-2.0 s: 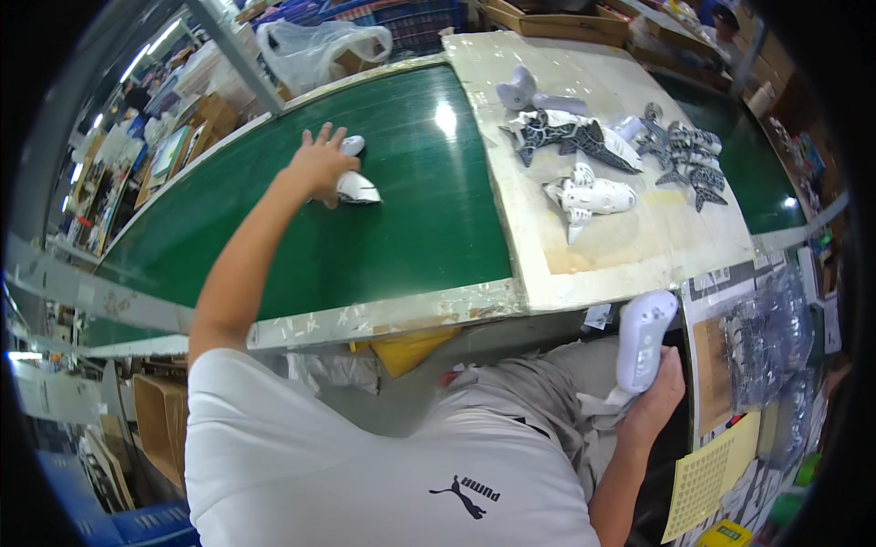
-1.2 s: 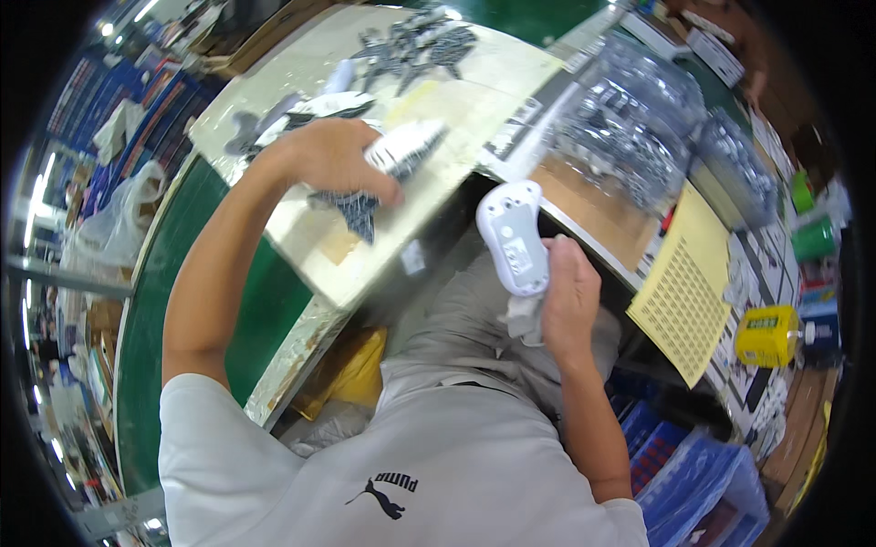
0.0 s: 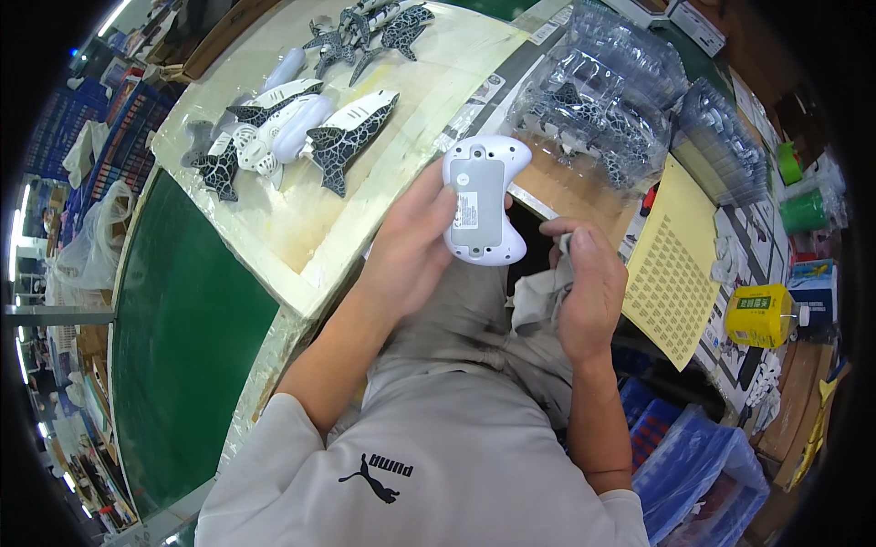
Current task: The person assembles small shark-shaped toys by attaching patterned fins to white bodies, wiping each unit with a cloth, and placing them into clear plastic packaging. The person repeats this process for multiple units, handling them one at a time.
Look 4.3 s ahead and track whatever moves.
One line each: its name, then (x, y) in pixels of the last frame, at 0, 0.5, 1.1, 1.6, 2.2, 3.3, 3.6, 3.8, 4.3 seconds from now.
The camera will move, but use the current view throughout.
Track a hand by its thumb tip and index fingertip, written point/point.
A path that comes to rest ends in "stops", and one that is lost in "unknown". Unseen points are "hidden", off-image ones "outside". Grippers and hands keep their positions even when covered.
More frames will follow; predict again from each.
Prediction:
white game controller: (483, 200) (481, 199) (483, 205) (486, 213) (496, 247) (496, 216) (493, 245) (495, 227) (513, 232)
white wiping cloth: (539, 293) (496, 296) (510, 278) (533, 287) hidden (544, 284) (585, 296) (703, 329) (722, 320)
left hand: (450, 189)/(478, 157) (459, 190)/(475, 161) (456, 195)/(477, 166) (452, 193)/(486, 172) (470, 196)/(504, 190) (459, 181)/(517, 192) (460, 199)/(522, 224) (462, 201)/(515, 216) (506, 221)/(527, 203)
right hand: (578, 232)/(544, 227) (504, 256)/(504, 239) (484, 258)/(501, 218) (539, 229)/(538, 216) (550, 204)/(557, 201) (596, 225)/(565, 226) (627, 236)/(605, 236) (759, 271)/(752, 274) (650, 176)/(662, 192)

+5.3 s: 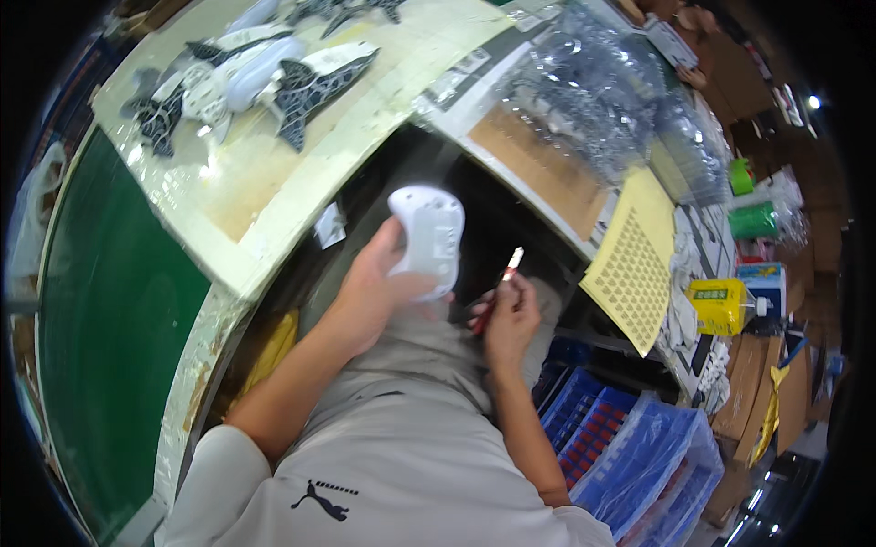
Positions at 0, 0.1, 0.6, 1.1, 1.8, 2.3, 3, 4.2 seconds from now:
white game controller: (427, 242) (439, 238) (466, 231) stops
red utility knife: (497, 291) (515, 277) (511, 259) (474, 256) stops
left hand: (434, 278)/(428, 215) (443, 278)/(433, 211) (475, 282)/(464, 229) (478, 286)/(459, 232) (483, 285)/(457, 220) stops
right hand: (505, 276)/(502, 275) (532, 254)/(525, 252) (505, 278)/(509, 249) (484, 276)/(485, 258) (488, 274)/(486, 261) (482, 278)/(481, 264) (483, 280)/(481, 266) (489, 277)/(487, 260)

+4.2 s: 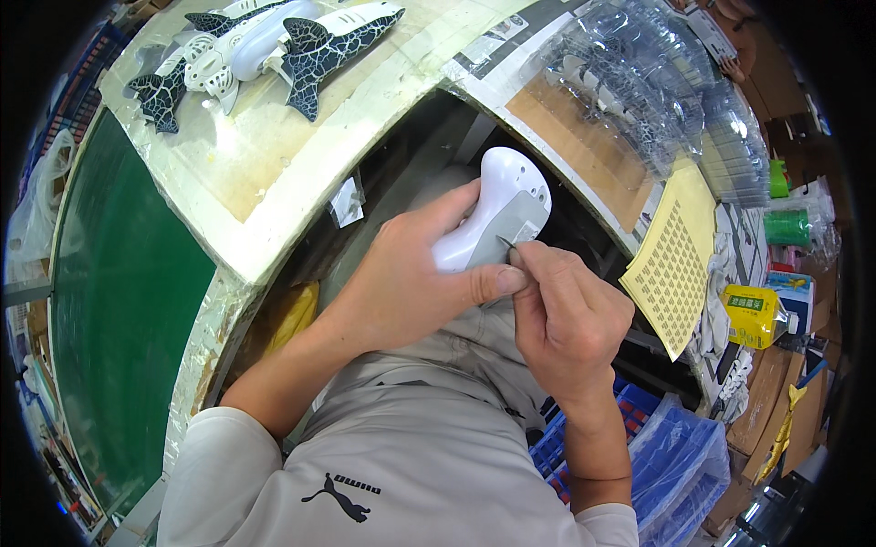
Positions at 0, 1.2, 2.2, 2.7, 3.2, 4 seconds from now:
left hand: (523, 282)/(497, 208) (521, 284)/(495, 210) (516, 280)/(492, 198) (514, 267)/(497, 212) stops

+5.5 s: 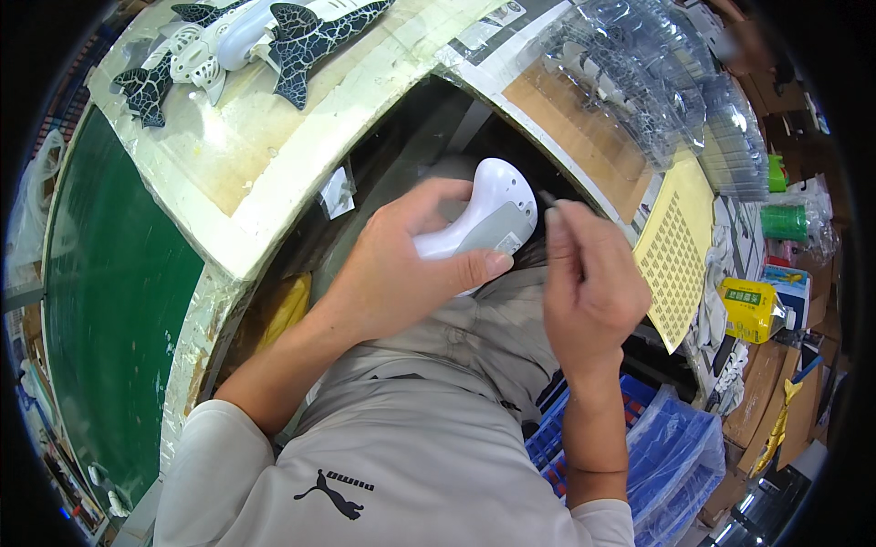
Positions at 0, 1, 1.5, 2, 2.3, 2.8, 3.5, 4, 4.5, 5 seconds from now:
white game controller: (489, 216) (476, 239) (459, 278) (457, 278) (455, 280) (453, 281) (425, 317) (465, 254) (500, 174) (616, 214)
red utility knife: (549, 201) (559, 223) (499, 255) (484, 253) (478, 251) (477, 252) (637, 278) (658, 176) (659, 151) (659, 151)
left hand: (498, 266)/(476, 206) (447, 225)/(453, 185) (474, 271)/(478, 229) (477, 274)/(479, 237) (470, 278)/(477, 235) (470, 273)/(477, 241) (431, 330)/(461, 270) (477, 232)/(505, 193) (461, 99)/(538, 108) (616, 200)/(574, 170)
right hand: (555, 223)/(561, 204) (567, 232)/(562, 217) (501, 266)/(501, 251) (497, 269)/(498, 253) (493, 270)/(493, 260) (493, 269)/(492, 257) (668, 233)/(657, 221) (667, 136)/(665, 127) (600, 228)/(586, 224) (566, 258)/(636, 180)

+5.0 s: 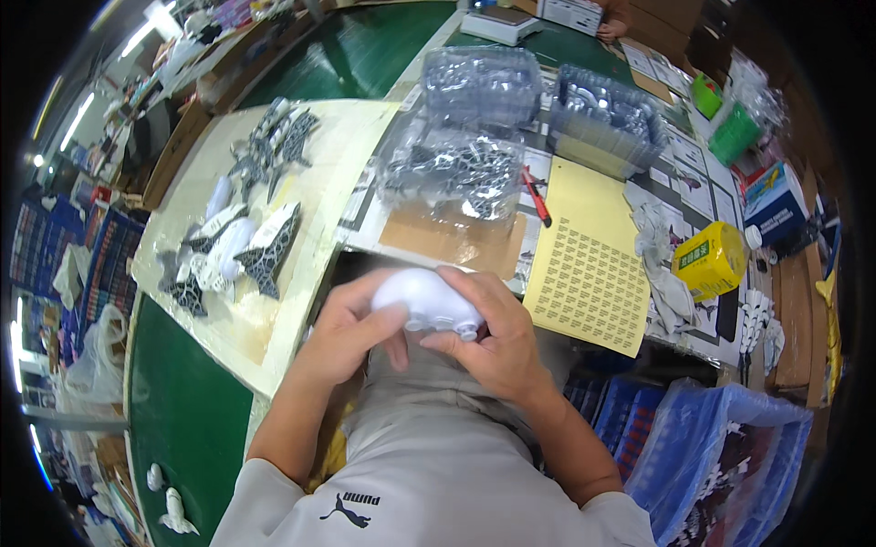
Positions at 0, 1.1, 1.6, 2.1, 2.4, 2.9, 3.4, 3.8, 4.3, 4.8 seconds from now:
white game controller: (426, 302) (363, 31) (377, 34) (353, 27) hidden hidden hidden hidden hidden hidden
clear plastic package with shark toy: (454, 175) (341, 75) (362, 59) (405, 22) (405, 22) (405, 22) (405, 22) (405, 22) (405, 22) hidden
empty clear plastic tray: hidden (483, 73) (476, 83) (461, 86) (486, 93) (508, 118) (458, 165) (444, 180) stops
black-and-white shark toy: (177, 513) (177, 513) (177, 513) (177, 513) (177, 513) (158, 396) (161, 361) (201, 305) (227, 336) (456, 317)
white game controller: (156, 477) (156, 477) (156, 477) (156, 477) (156, 477) (152, 370) (151, 337) (198, 287) stops
left hand: (393, 304)/(414, 281) (293, 83)/(307, 77) (346, 47)/(332, 66) (236, 104)/(235, 94) (119, 330)/(109, 328) (180, 411)/(163, 386) (164, 375)/(159, 356) (183, 307)/(189, 293) (179, 343)/(193, 312) (448, 358)/(460, 290)
right hand: (434, 338)/(446, 266) (436, 68)/(455, 51) (475, 100)/(487, 98) (495, 98)/(498, 99) (517, 70)/(524, 75) (538, 48)/(530, 52) (486, 114)/(499, 116) (630, 226)/(630, 227) (580, 216)/(582, 216) (577, 223)/(580, 221)

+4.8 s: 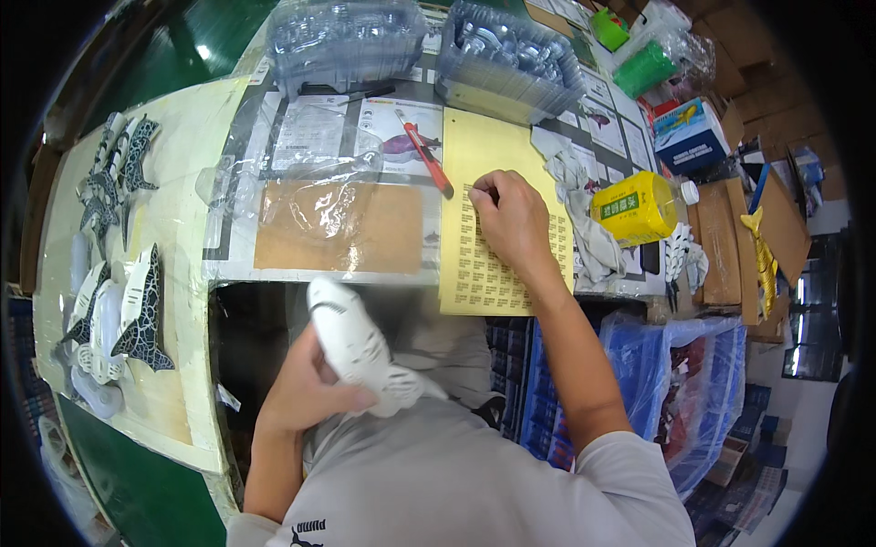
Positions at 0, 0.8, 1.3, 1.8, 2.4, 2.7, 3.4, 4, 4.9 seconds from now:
black-and-white shark toy: (141, 312) (141, 312) (141, 312) (141, 312) (141, 312) (141, 312) (147, 322) (104, 365) (462, 307)
black-and-white shark toy: (363, 349) (457, 271) (448, 275) (447, 281) (194, 266) (170, 208) stops
left hand: (371, 404)/(357, 310) (478, 304)/(461, 247) (470, 329)/(452, 254) (464, 334)/(440, 259) (215, 281)/(201, 226) (145, 189)/(149, 187) (146, 318)/(140, 286) (87, 344)/(99, 293) (477, 333)/(453, 252)
right hand: (477, 193)/(480, 188) (492, 176)/(492, 186) (473, 247)/(460, 241) (458, 262)/(464, 257) (386, 268)/(372, 267) (493, 282)/(482, 283) (562, 221)/(562, 214) (557, 223)/(556, 220) (561, 220)/(560, 221)

